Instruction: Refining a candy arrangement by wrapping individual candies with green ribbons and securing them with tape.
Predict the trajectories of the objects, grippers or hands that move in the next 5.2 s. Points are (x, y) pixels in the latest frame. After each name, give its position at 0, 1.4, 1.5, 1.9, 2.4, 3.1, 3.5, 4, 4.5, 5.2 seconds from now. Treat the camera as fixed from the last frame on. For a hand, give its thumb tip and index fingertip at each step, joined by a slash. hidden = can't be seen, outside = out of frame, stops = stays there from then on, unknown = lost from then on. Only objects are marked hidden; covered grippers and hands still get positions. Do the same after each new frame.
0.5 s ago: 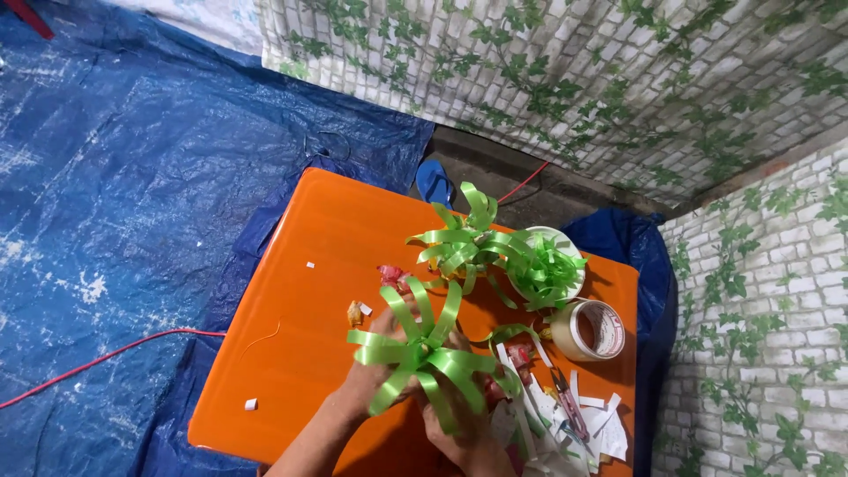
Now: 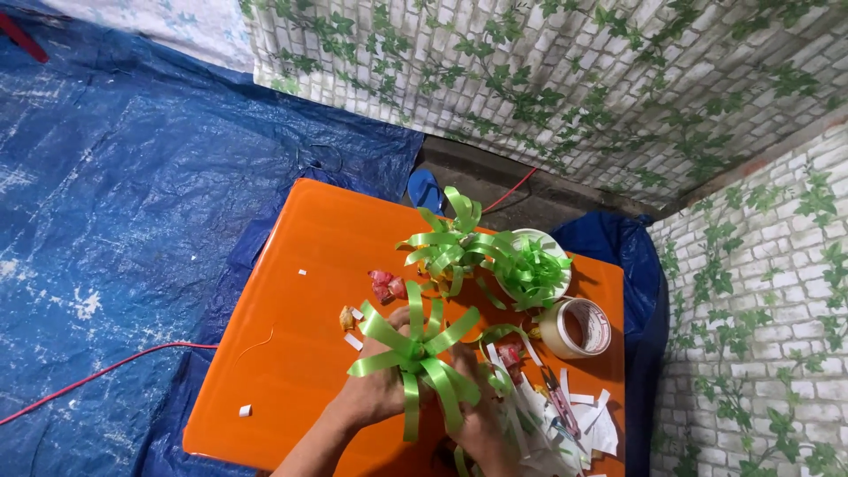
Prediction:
white-wrapped can with green ribbon leaves: (415, 355) (407, 355) (404, 362) (416, 382) (421, 366) (418, 369) (421, 361) (391, 332) (309, 319) (400, 348)
left hand: (443, 369)/(440, 330) (437, 380)/(409, 356) (419, 360)/(407, 357) (428, 357)/(424, 345) (433, 403)/(402, 307) (430, 393)/(424, 326) (419, 413)/(393, 327) (400, 371)/(391, 328) (328, 354)/(311, 313) (390, 352)/(395, 322)
right hand: (434, 386)/(450, 347) (436, 395)/(449, 390) (410, 385)/(415, 367) (410, 395)/(410, 378) (427, 398)/(426, 380) (424, 401)/(423, 376) (420, 403)/(427, 376) (468, 392)/(460, 369) (522, 413)/(518, 391) (477, 392)/(467, 384)

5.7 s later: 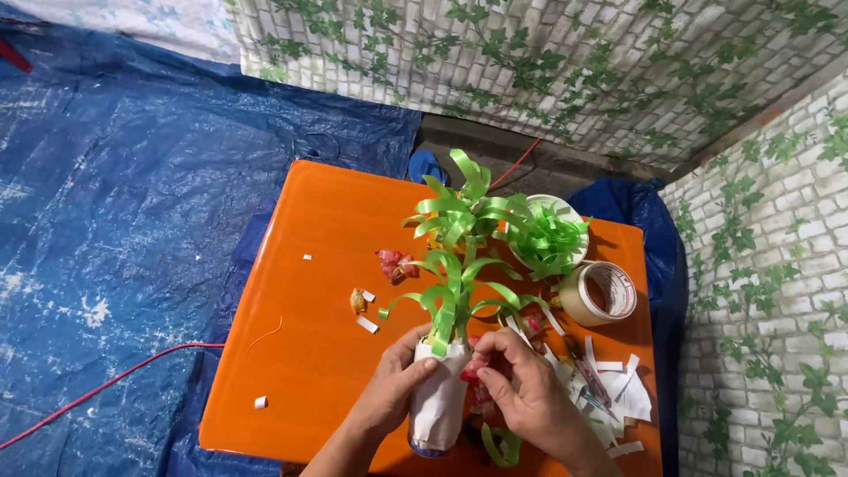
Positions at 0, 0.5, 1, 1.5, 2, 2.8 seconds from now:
red wrapped candy: (472, 370) (466, 361) (465, 358) (461, 376) (458, 387) (431, 380)
left hand: (437, 361)/(447, 329) (447, 358)/(451, 325) (458, 375)/(449, 323) (456, 381)/(447, 336) (458, 387)/(449, 336) (440, 383)/(432, 334)
right hand: (478, 372)/(473, 356) (472, 365)/(473, 340) (469, 367)/(475, 325) (460, 383)/(474, 329) (457, 388)/(465, 342) (444, 391)/(437, 372)

